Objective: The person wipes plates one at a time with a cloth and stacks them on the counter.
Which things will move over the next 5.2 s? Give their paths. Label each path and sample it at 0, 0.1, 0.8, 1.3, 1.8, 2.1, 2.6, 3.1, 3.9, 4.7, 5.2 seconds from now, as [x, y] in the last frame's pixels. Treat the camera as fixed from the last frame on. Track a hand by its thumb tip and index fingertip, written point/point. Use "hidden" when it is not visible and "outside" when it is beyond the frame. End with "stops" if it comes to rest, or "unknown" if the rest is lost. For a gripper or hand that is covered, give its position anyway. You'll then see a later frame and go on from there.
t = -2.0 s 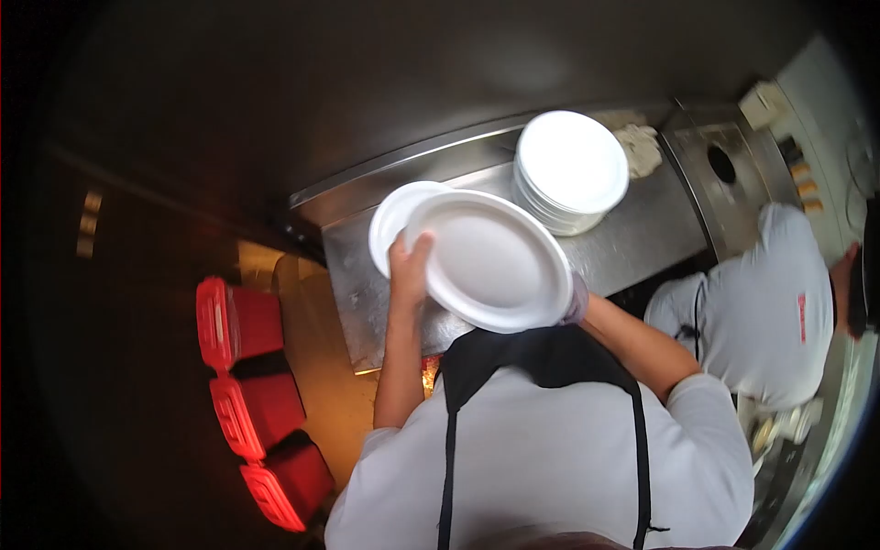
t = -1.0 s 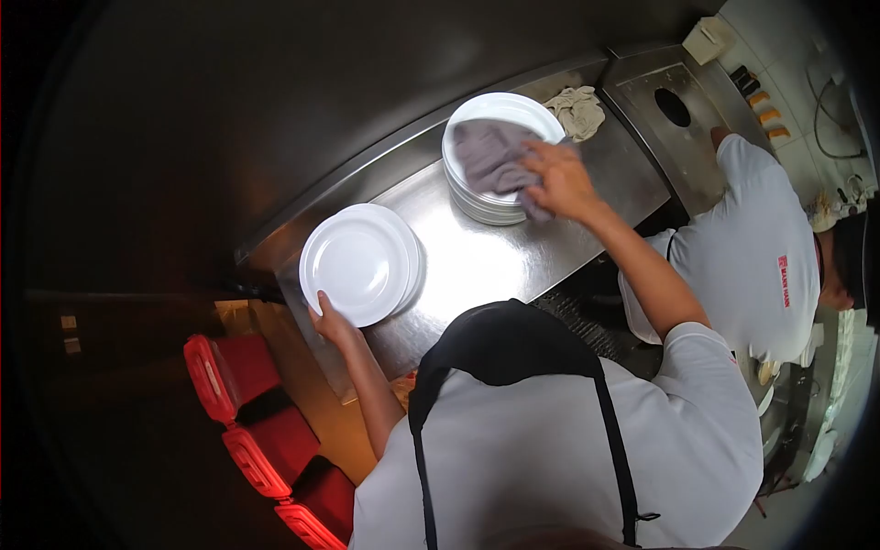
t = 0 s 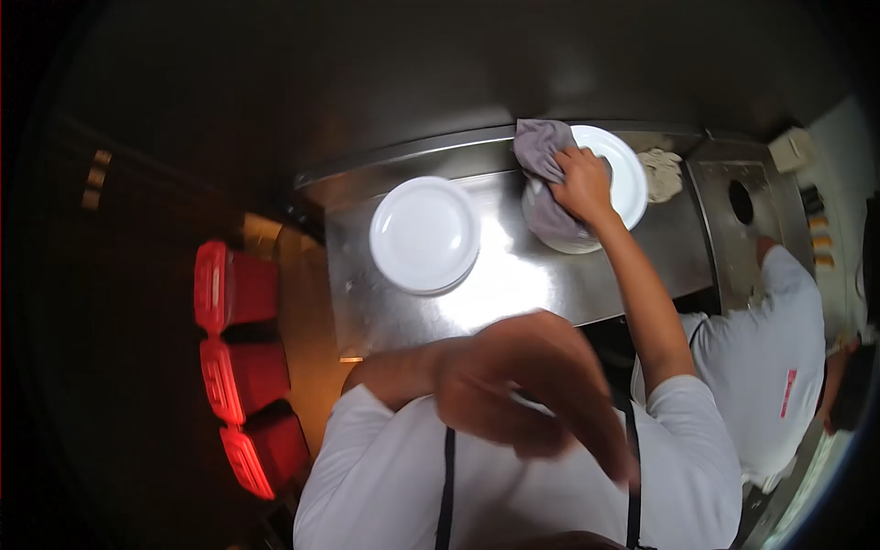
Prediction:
purple-grey cloth: [550, 172] [542, 196] [567, 193] [557, 171] [640, 198] [642, 198] [622, 174] [467, 219] [642, 338] [589, 137] [468, 197]
white plate: [598, 179] [598, 179] [598, 179] [598, 179] [600, 181] [601, 177] [599, 260] [564, 273] [540, 251] [568, 259] [560, 277]
left hand: [556, 425]/[582, 443] [565, 488]/[619, 522] [603, 484]/[646, 510] [610, 208]/[621, 210] [565, 150]/[547, 136] [566, 141]/[556, 132] [570, 215]/[566, 195] [527, 223]/[471, 173] [520, 218]/[520, 194] [513, 230]/[508, 196] [495, 249]/[405, 193]
right hand: [562, 181]/[561, 163] [565, 206]/[564, 187] [596, 217]/[588, 188] [571, 212]/[570, 187] [636, 210]/[657, 192] [640, 211]/[659, 194] [637, 212]/[613, 204] [589, 257]/[564, 254] [646, 295]/[628, 284] [653, 228]/[641, 199] [581, 253]/[558, 232]

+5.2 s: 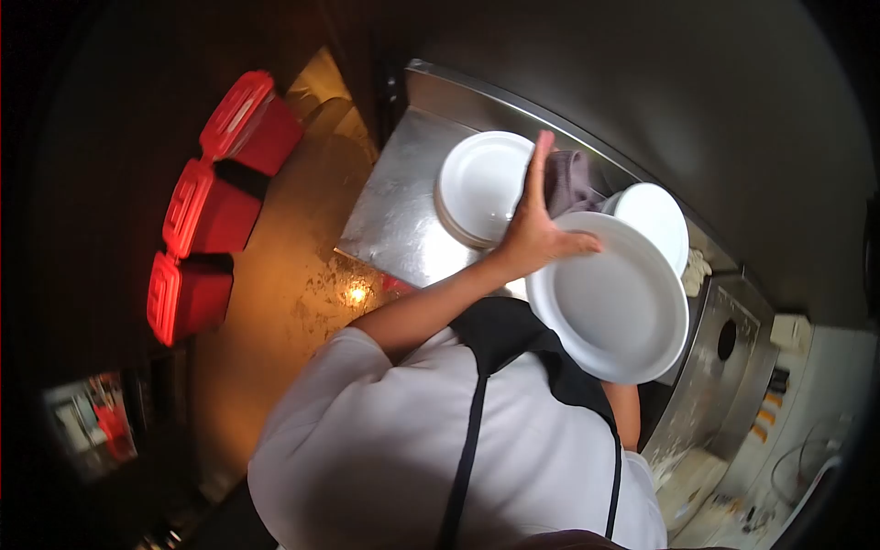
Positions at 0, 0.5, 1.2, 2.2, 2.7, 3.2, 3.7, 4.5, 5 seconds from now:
purple-grey cloth: [572, 183] [663, 313] [641, 220] [675, 237] [667, 285] [685, 286] [606, 196] [675, 288] [592, 368]
white plate: [606, 297] [533, 189] [493, 184] stops
white plate: [652, 223] [652, 223] [652, 223] [652, 223] [652, 223] [636, 232] [619, 295] [597, 282] [585, 289]
left hand: [602, 240]/[554, 143] [487, 162]/[485, 158] [449, 173]/[442, 163] [613, 194]/[627, 175] [654, 201]/[655, 184] [651, 200]/[649, 195] [635, 230]/[613, 164] [595, 239]/[601, 217] [580, 236]/[585, 201]
right hand: [634, 289]/[622, 261] [692, 298]/[667, 260] [635, 236]/[646, 220] [667, 247]/[674, 235] [655, 298]/[673, 288] [696, 291]/[704, 286] [639, 278]/[625, 257] [681, 305]/[677, 278] [627, 299]/[614, 275]

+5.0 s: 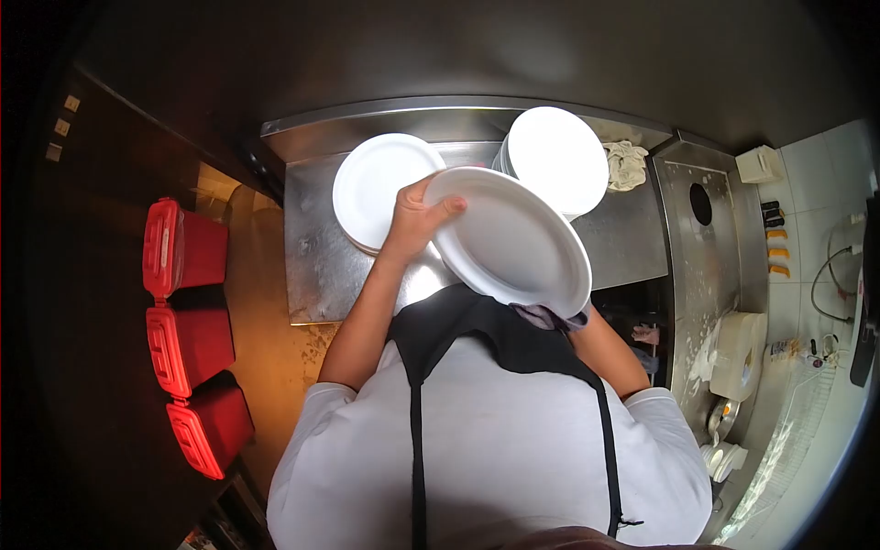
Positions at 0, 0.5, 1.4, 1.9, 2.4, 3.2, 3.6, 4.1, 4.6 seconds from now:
purple-grey cloth: [550, 318] [619, 163] [520, 148] [541, 136] [583, 144] [597, 191] [622, 173] [424, 169] [586, 267]
white plate: [509, 245] [389, 194] stops
white plate: [557, 161] [557, 161] [557, 161] [557, 161] [557, 161] [563, 159] [552, 221] [516, 229] [484, 190]
left hand: [466, 204]/[457, 167] [344, 189]/[342, 186] [339, 207]/[327, 201] [317, 208]/[311, 195] [376, 184]/[381, 171] [535, 120]/[528, 108] [523, 172]/[520, 165] [479, 169]/[418, 125] [433, 152]/[432, 152]
right hand: [548, 236]/[526, 218] [608, 148]/[618, 132] [524, 172]/[524, 144] [531, 150]/[536, 124] [567, 142]/[575, 120] [611, 191]/[620, 182] [621, 184]/[606, 164] [538, 217]/[509, 203] [587, 236]/[569, 208]

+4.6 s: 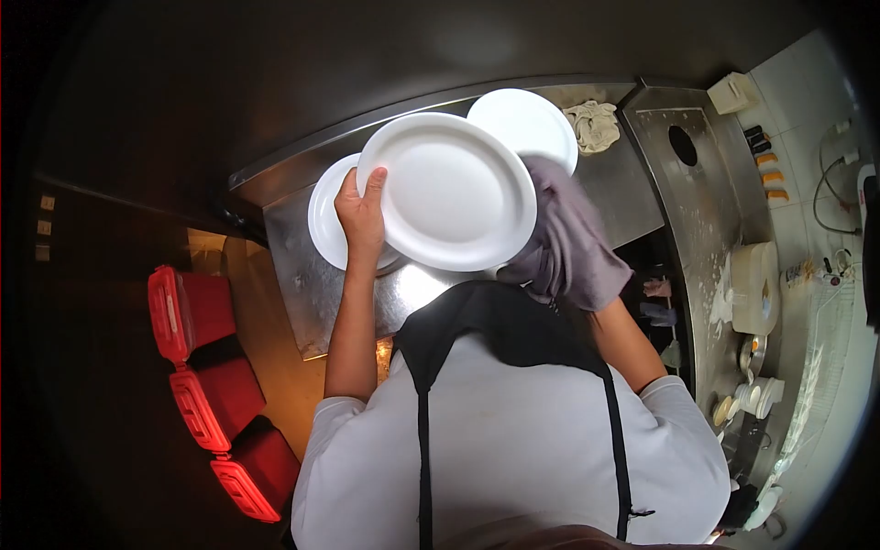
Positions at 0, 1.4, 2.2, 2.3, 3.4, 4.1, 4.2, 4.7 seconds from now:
purple-grey cloth: [567, 245] [512, 214] [567, 264] [579, 244] [523, 145] [506, 147] [525, 156] [525, 135]
white plate: [447, 191] [409, 226] [382, 222] [378, 218] [332, 203] [369, 207] stops
left hand: [386, 168]/[387, 167] [371, 192]/[366, 188] [353, 194]/[346, 181] [345, 197]/[340, 187] [318, 231]/[310, 231] [365, 183]/[359, 168] [377, 177]/[371, 162] [431, 164]/[428, 152]
right hand: [560, 213]/[535, 188] [521, 234]/[518, 229] [531, 260]/[514, 235] [553, 225]/[532, 209] [489, 131]/[489, 110] [465, 149]/[466, 128] [483, 174]/[482, 157] [493, 134]/[492, 117]

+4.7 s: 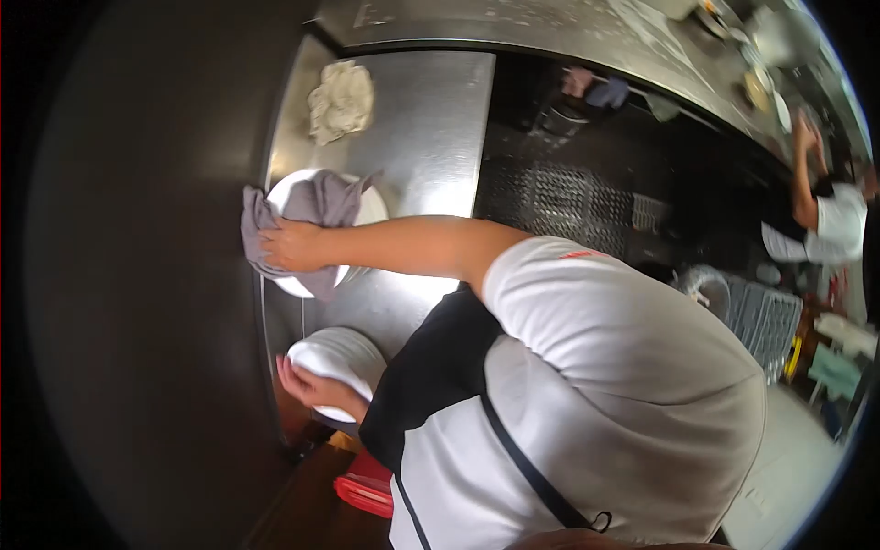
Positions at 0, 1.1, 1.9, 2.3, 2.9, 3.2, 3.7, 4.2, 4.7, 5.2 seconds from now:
purple-grey cloth: [305, 223] [344, 240] [420, 294] [462, 323] [305, 340] [309, 361] [490, 325] [284, 327] [411, 347] [304, 242]
white plate: [314, 231] [339, 282] [365, 331] [321, 318] [371, 328] [379, 306] [381, 334] [369, 344] [348, 381] [333, 398]
left hand: [292, 366]/[283, 358] [294, 295]/[279, 286] [326, 359]/[298, 344] [302, 353]/[285, 338] [334, 340]/[324, 312] [336, 320]/[327, 301] [330, 355]/[315, 345] [316, 381]/[309, 362] [322, 409]/[313, 402] [321, 441]/[321, 427]
right hand: [293, 264]/[278, 257] [314, 213]/[296, 207] [396, 336]/[380, 333] [419, 350]/[384, 336] [341, 345]/[302, 324] [381, 347]/[348, 323] [438, 348]/[407, 343] [323, 355]/[300, 344] [397, 387]/[378, 385] [280, 264]/[268, 249]

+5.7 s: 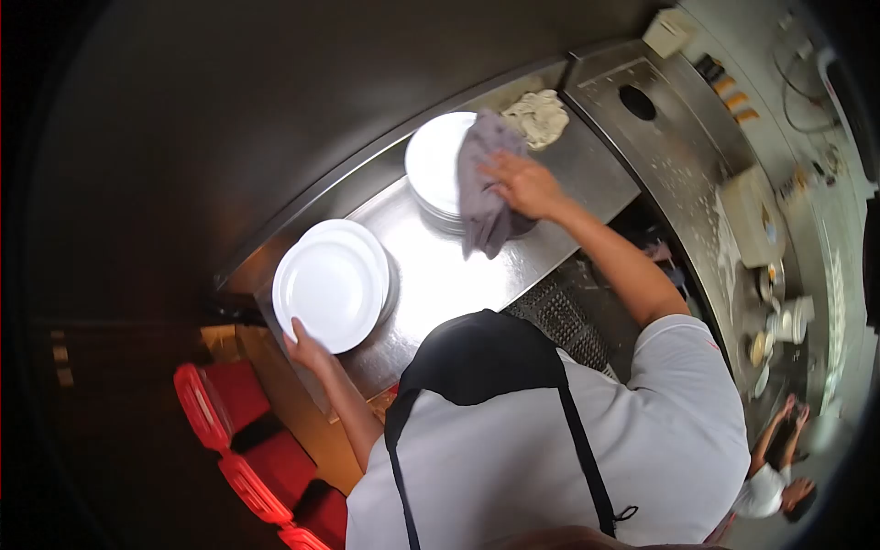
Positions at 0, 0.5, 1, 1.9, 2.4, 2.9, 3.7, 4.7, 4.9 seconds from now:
purple-grey cloth: [490, 183] [473, 215] [444, 159] [456, 185] [441, 166] [461, 134] [506, 173] [442, 299] [462, 298]
white plate: [457, 164] [457, 164] [457, 164] [457, 164] [457, 164] [457, 164] [459, 161] [486, 221] [479, 216]
left hand: [294, 318]/[290, 315] [305, 316]/[300, 314] [330, 376]/[323, 368] [384, 332]/[382, 319] [373, 292]/[375, 279] [388, 208]/[387, 197] [426, 141]/[404, 135] [420, 228]/[364, 207] [394, 241]/[390, 228]
right hand: [491, 189]/[478, 165] [468, 216]/[451, 195] [439, 146]/[421, 135] [464, 215]/[442, 191] [441, 195]/[426, 172] [446, 161]/[435, 136] [517, 191]/[519, 162] [501, 197]/[478, 194] [514, 217]/[493, 212]

